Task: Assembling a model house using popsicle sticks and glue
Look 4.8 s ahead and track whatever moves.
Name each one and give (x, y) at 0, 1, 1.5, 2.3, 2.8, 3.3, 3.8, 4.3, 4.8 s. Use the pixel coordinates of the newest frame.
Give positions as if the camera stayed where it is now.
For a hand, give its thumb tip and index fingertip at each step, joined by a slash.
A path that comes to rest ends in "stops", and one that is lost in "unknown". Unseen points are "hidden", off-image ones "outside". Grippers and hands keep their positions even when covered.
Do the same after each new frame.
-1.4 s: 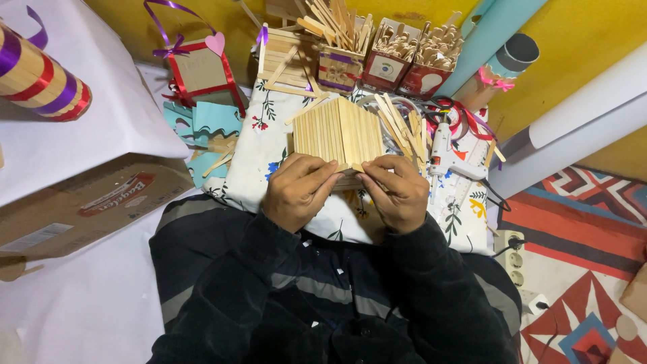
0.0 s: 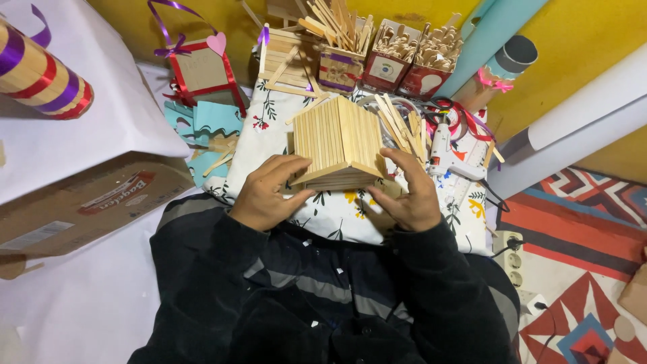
left hand: (310, 187)/(310, 158) (304, 180)/(302, 175) (304, 179)/(302, 174) (299, 177)/(295, 159) (327, 169)/(330, 157) (333, 164)/(337, 163) (333, 163)/(335, 162) (333, 159)/(336, 159) (272, 148)/(277, 141)
right hand: (369, 184)/(385, 148) (375, 176)/(379, 167) (376, 176)/(380, 167) (368, 190)/(379, 175) (350, 179)/(360, 169) (346, 172)/(350, 166) (346, 170)/(347, 167) (346, 171)/(349, 167) (374, 181)/(394, 156)

